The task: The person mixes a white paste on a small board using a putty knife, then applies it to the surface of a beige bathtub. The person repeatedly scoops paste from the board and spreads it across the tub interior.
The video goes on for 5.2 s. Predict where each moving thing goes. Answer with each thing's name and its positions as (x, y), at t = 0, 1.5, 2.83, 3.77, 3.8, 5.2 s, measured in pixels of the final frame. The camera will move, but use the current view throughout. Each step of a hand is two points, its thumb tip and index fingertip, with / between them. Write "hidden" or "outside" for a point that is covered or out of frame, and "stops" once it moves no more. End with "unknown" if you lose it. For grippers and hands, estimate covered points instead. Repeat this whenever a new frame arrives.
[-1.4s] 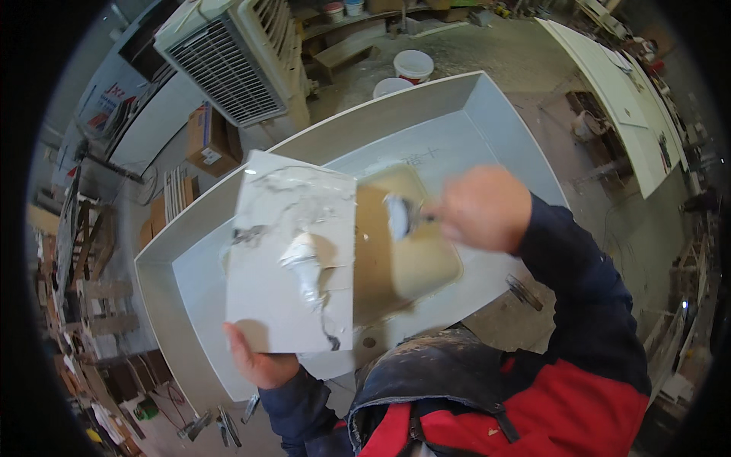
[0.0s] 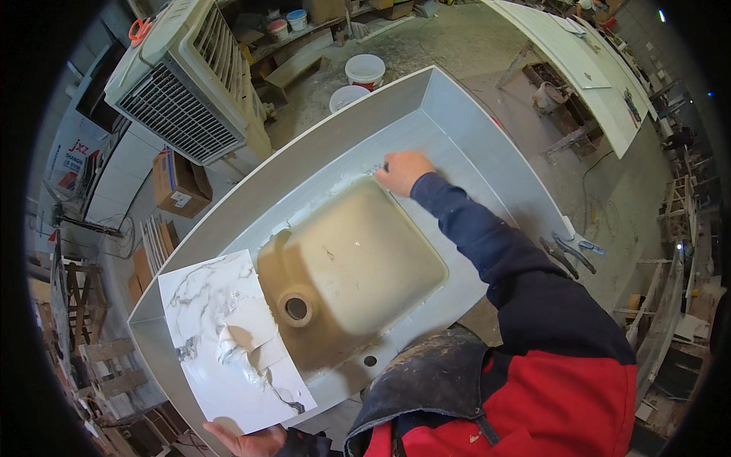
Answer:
white marble-patterned tile board: (232, 340) (260, 318) (236, 299) (225, 301) (227, 300) (248, 306)
putty knife with black and yellow handle: (383, 168) (356, 272) (343, 313) (398, 337) (390, 334) (390, 293)
left hand: (205, 422)/(207, 389) (223, 391)/(229, 352) (216, 383)/(223, 341) (237, 414)/(228, 365) (241, 416)/(230, 367) (212, 388)/(219, 344)
right hand: (381, 172)/(392, 169) (400, 276)/(386, 264) (384, 305)/(363, 310) (429, 323)/(401, 316) (424, 334)/(397, 326) (416, 313)/(396, 293)

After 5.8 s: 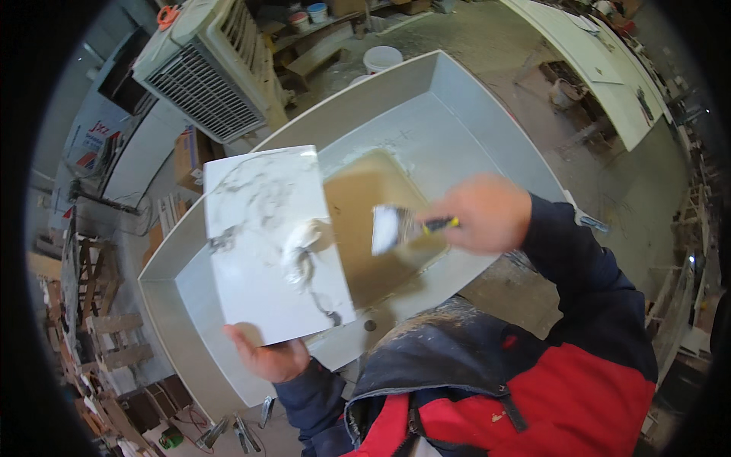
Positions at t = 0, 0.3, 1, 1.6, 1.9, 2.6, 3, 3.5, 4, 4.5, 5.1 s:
white marble-patterned tile board: (274, 243) (244, 258) (237, 291) (240, 285) (251, 280) (306, 252) (260, 268) (254, 291) (255, 288) (253, 287) (273, 278)
putty knife with black and yellow handle: (420, 227) (459, 167) (397, 168) (409, 187) (437, 165) (415, 246) (470, 194) (432, 200) (444, 219) (456, 225) (481, 232)
left hand: (225, 332)/(236, 293) (204, 347)/(216, 305) (212, 378)/(216, 340) (207, 369)/(215, 331) (209, 358)/(219, 322) (240, 318)/(255, 286) (211, 346)/(225, 310) (211, 364)/(224, 331) (210, 359)/(222, 326) (208, 358)/(223, 325) (214, 337)/(231, 306)
right hand: (451, 232)/(424, 218) (477, 185)/(466, 180) (396, 177)/(398, 174) (406, 197)/(410, 194) (458, 185)/(444, 177) (457, 252)/(435, 246) (480, 203)/(472, 204) (427, 208)/(430, 207) (440, 225)/(442, 222) (452, 230)/(455, 227) (494, 253)/(485, 240)

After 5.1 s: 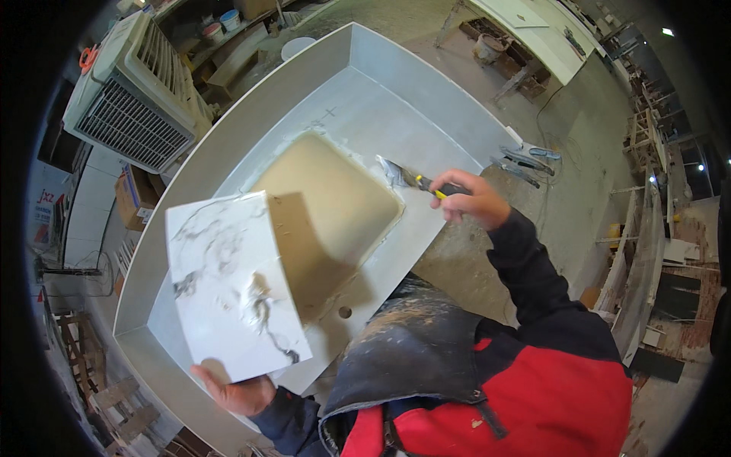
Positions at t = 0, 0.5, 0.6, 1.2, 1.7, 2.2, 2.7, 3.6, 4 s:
white marble-patterned tile board: (232, 288) (305, 258) (313, 264) (290, 351) (305, 392) (298, 387) (301, 386) (276, 371) (253, 393)
putty knife with black and yellow handle: (429, 185) (409, 251) (417, 254) (425, 195) (400, 208) (406, 215) (388, 224) (411, 335) (440, 329)
left hand: (193, 368)/(200, 330) (245, 336)/(252, 299) (259, 345)/(265, 307) (300, 447)/(282, 414) outside/(308, 441) outside/(298, 436) outside/(301, 434) outside/(277, 418) outside/(276, 442)
right hand: (448, 202)/(435, 193) (460, 254)/(430, 245) (458, 254)/(436, 249) (444, 178)/(435, 181) (391, 191)/(388, 191) (418, 197)/(415, 199) (386, 206)/(383, 205) (437, 332)/(411, 321) (466, 312)/(432, 312)

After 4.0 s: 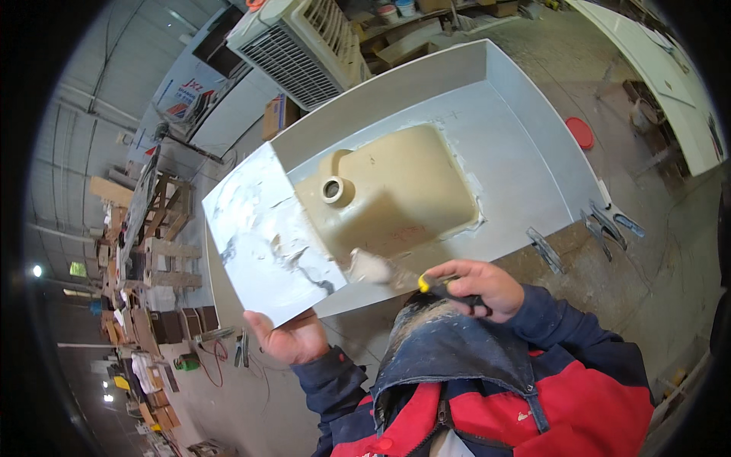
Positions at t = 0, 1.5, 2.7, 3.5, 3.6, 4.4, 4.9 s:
white marble-patterned tile board: (268, 235) (254, 270) (237, 262) (230, 264) (230, 263) (247, 260) (250, 252)
putty knife with black and yellow handle: (421, 283) (262, 271) (251, 213) (273, 272) (275, 273) (280, 186) (336, 243)
left hand: (244, 315)/(252, 278) (224, 313)/(235, 293) (228, 314)/(232, 292) (215, 314)/(221, 290) (214, 312)/(221, 289) (221, 316)/(228, 291) (247, 340)/(245, 307)
right hand: (450, 282)/(427, 269) (275, 274)/(269, 260) (260, 215)/(261, 208) (291, 286)/(278, 272) (293, 288)/(281, 274) (293, 199)/(292, 185) (361, 256)/(353, 241)

